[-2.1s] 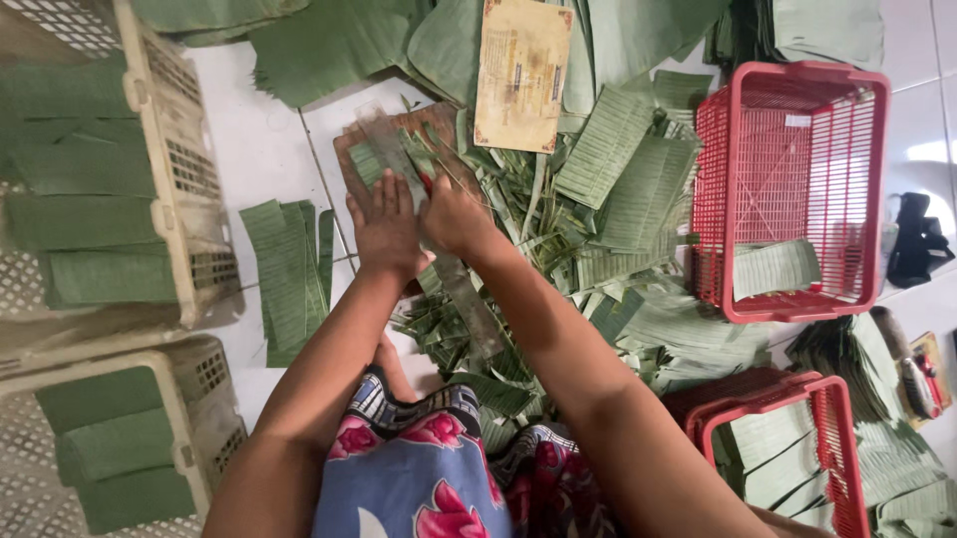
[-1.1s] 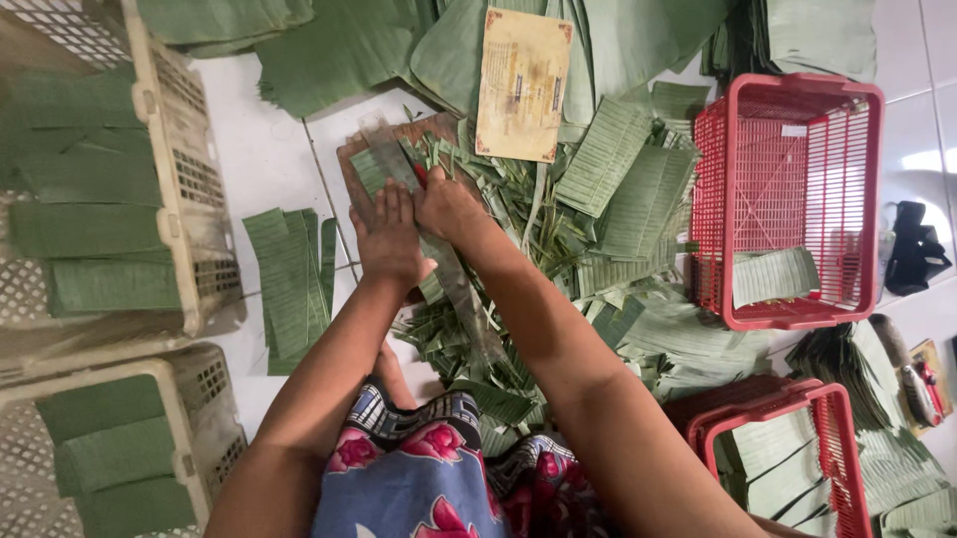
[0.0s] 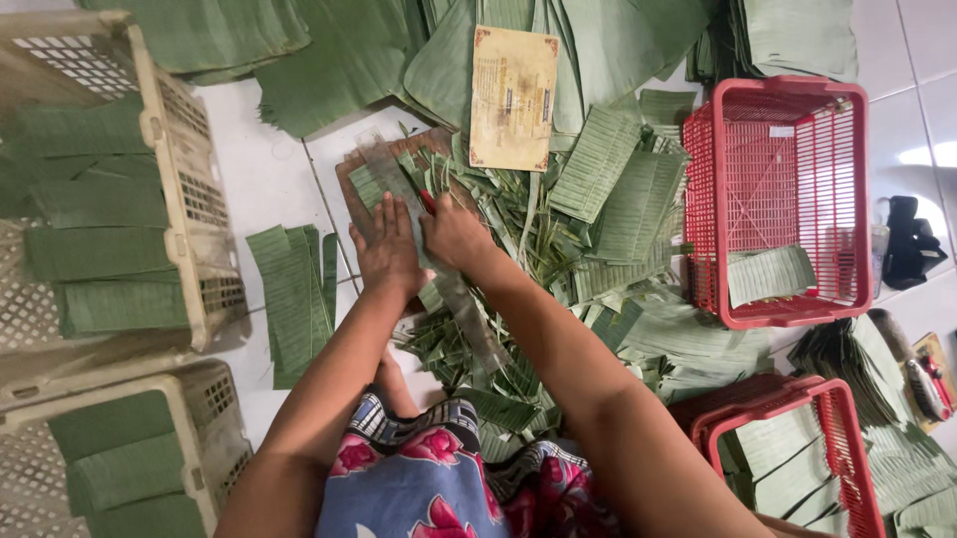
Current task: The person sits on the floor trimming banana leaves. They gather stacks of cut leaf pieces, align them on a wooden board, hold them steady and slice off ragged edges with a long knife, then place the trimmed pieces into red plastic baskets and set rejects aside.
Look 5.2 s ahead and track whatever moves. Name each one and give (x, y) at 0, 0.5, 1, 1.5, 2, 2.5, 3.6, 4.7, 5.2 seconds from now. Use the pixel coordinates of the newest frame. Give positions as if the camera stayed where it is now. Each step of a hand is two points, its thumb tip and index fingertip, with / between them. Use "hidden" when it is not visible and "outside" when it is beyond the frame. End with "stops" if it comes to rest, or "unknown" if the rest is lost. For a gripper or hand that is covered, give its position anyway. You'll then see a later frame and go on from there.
red-handled knife: (425, 197) (491, 320) (492, 260) (476, 250) (469, 254) (421, 204) (472, 206) (503, 237) (503, 237)
long metal ruler: (432, 262) (428, 251) (432, 258) (431, 255) (430, 257) (430, 265) (432, 255) (517, 190) (517, 190)
right hand: (418, 213)/(440, 202) (491, 338)/(503, 325) (476, 280)/(490, 267) (462, 268)/(467, 260) (464, 268)/(475, 262) (415, 223)/(435, 216) (445, 225)/(458, 217) (465, 302)/(473, 277) (435, 256)/(449, 242)

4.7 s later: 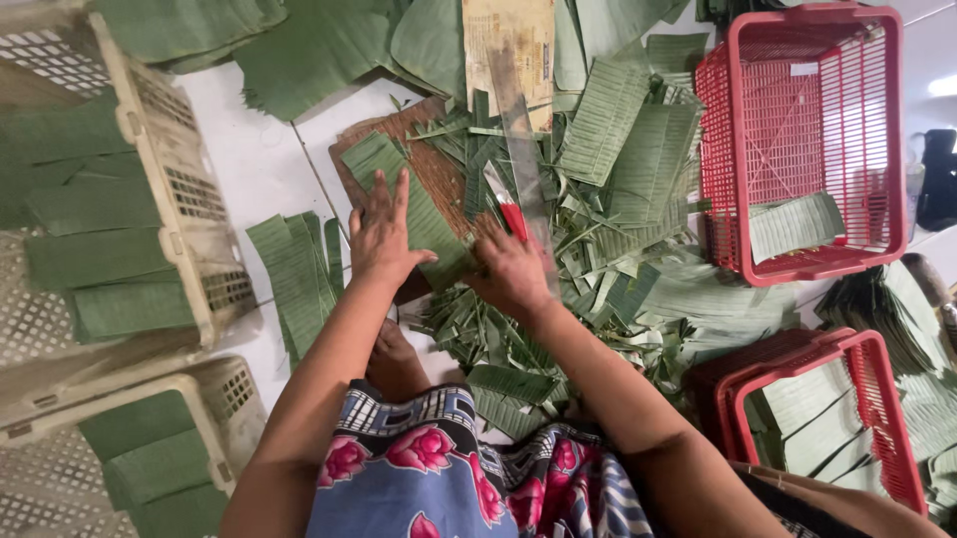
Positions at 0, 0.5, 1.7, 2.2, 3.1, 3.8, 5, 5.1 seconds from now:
stack of trimmed banana leaf strips: (411, 209) (408, 207) (422, 158) (504, 191) (467, 244) (455, 212) (202, 523) (231, 516)
left hand: (437, 262)/(400, 170) (439, 259)/(395, 168) (402, 254)/(338, 211) (396, 188)/(369, 152) (394, 214)/(403, 206) (452, 271)/(450, 249) (210, 526)/outside (226, 524)/outside
right hand: (475, 279)/(482, 252) (440, 233)/(454, 218) (448, 193)/(468, 148) (502, 214)/(502, 163) (465, 232)/(470, 202) (477, 237)/(480, 194) (515, 216)/(530, 164) (509, 221)/(525, 169)

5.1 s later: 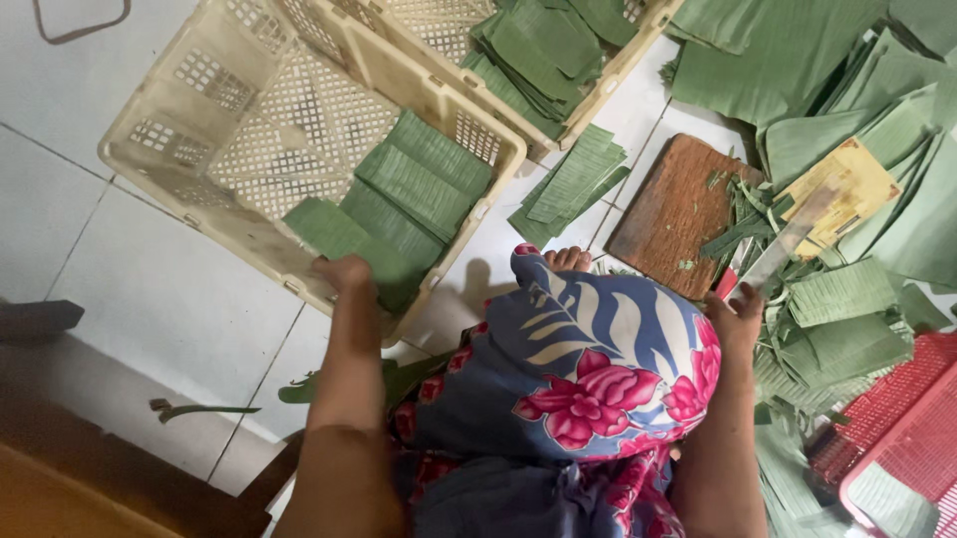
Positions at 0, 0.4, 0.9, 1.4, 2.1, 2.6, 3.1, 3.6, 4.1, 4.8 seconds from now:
small stack of banana leaf pieces: (840, 291) (840, 291) (840, 291) (840, 291) (857, 283) (726, 233) (648, 225) (670, 209) (641, 220) (604, 212)
left hand: (346, 251)/(321, 252) (351, 255)/(325, 256) (496, 195)/(496, 166) (549, 200)/(524, 164) (540, 204)/(526, 156) (601, 248)/(604, 230) (622, 219)/(629, 214) (618, 211)/(634, 210) (584, 203)/(610, 215) (602, 211)/(620, 223)
right hand: (707, 286)/(749, 270) (675, 303)/(708, 290) (668, 274)/(670, 272) (622, 270)/(624, 264) (814, 278)/(852, 320) (708, 273)/(732, 276) (647, 255)/(647, 249) (662, 243)/(684, 234) (682, 241)/(692, 242) (610, 244)/(646, 224)

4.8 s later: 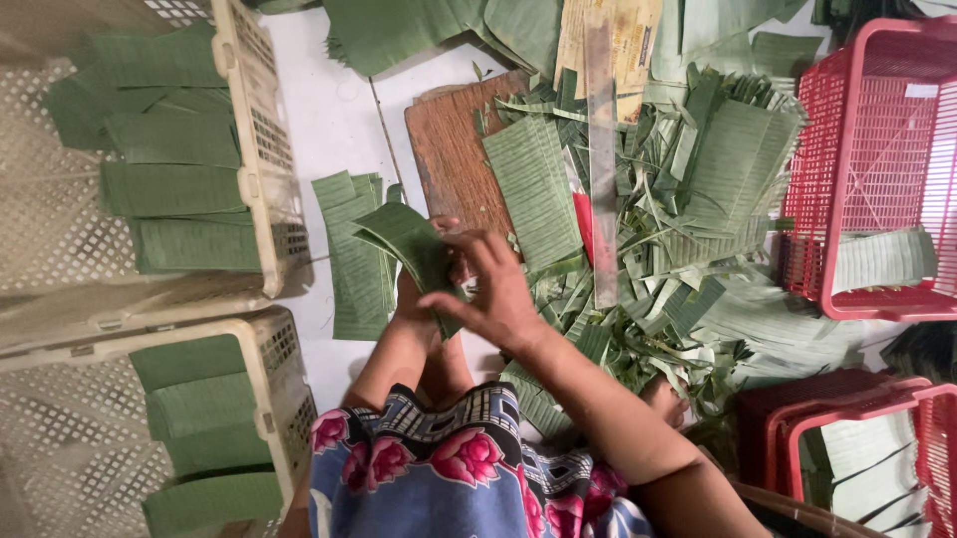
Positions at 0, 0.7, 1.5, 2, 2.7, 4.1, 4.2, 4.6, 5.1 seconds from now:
small stack of banana leaf pieces: (411, 254) (402, 269) (344, 237) (352, 258) stops
thin stack of banana leaf pieces: (737, 167) (737, 167) (729, 154) (721, 157) (437, 225) (470, 247) (468, 249) (483, 239) (532, 196)
left hand: (420, 232)/(449, 221) (405, 234)/(431, 227) (353, 265)/(311, 246) (413, 255)/(404, 235) (419, 231)/(456, 218) (435, 241)/(438, 237) (432, 244)/(437, 238) (422, 251)/(424, 236) (419, 261)/(418, 248)
right hand: (439, 294)/(453, 246) (534, 203)/(543, 181) (691, 171)/(772, 167) (706, 166)/(740, 142) (469, 298)/(456, 260) (494, 248)/(492, 239) (493, 249)/(491, 240) (502, 235)/(504, 220) (724, 207)/(763, 220)

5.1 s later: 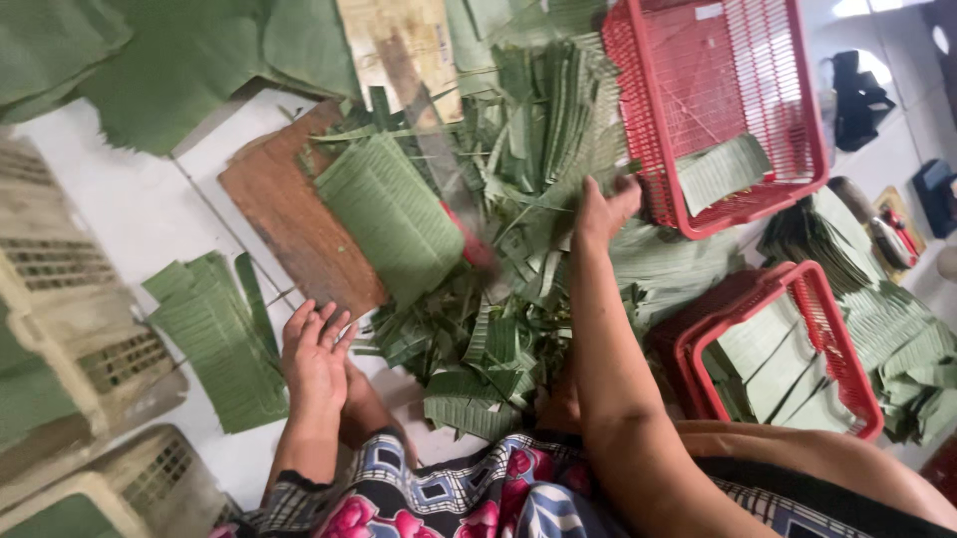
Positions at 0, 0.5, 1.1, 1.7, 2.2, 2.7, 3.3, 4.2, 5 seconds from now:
thick stack of long banana leaf strips: (561, 112) (561, 112) (561, 112) (552, 108) (547, 106) (547, 77) (548, 158) (276, 301) (294, 308)
ribbed pale banana leaf piece: (576, 202) (580, 191) (595, 120) (576, 82) (572, 92) (577, 111) stops
left hand: (312, 316)/(310, 301) (314, 318)/(309, 304) (311, 324)/(305, 310) (308, 325)/(304, 312) (311, 324)/(309, 311) (317, 319)/(316, 307) (333, 312)/(333, 298) (263, 280)/(267, 260) (321, 290)/(324, 267)
right hand: (583, 166)/(619, 166) (598, 171)/(622, 163) (583, 113)/(611, 118) (541, 116)/(599, 101) (541, 108)/(571, 90) (535, 124)/(566, 78) (564, 178)/(584, 145) (406, 306)/(427, 291) (393, 269)/(386, 232)

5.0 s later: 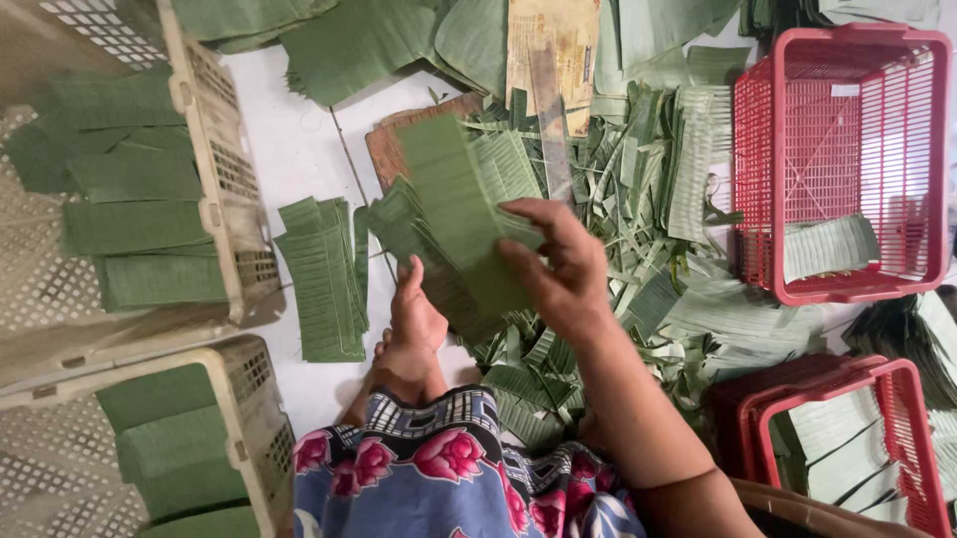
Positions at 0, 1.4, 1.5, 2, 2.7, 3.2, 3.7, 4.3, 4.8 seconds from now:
thick stack of long banana leaf strips: (441, 247) (384, 283) (382, 283) (396, 291) (402, 282) stops
left hand: (412, 259)/(416, 241) (326, 249)/(426, 225) (325, 250)/(423, 221) (333, 255)/(419, 224) (347, 252)/(418, 223) (342, 253)/(417, 230) (338, 260)/(400, 227) (348, 262)/(410, 234) (344, 257)/(407, 230)
right hand: (506, 247)/(512, 211) (439, 300)/(438, 243) (437, 308)/(441, 247) (462, 278)/(456, 236) (445, 270)/(448, 218) (449, 265)/(440, 223) (457, 266)/(460, 254) (430, 283)/(437, 249) (475, 246)/(478, 236)

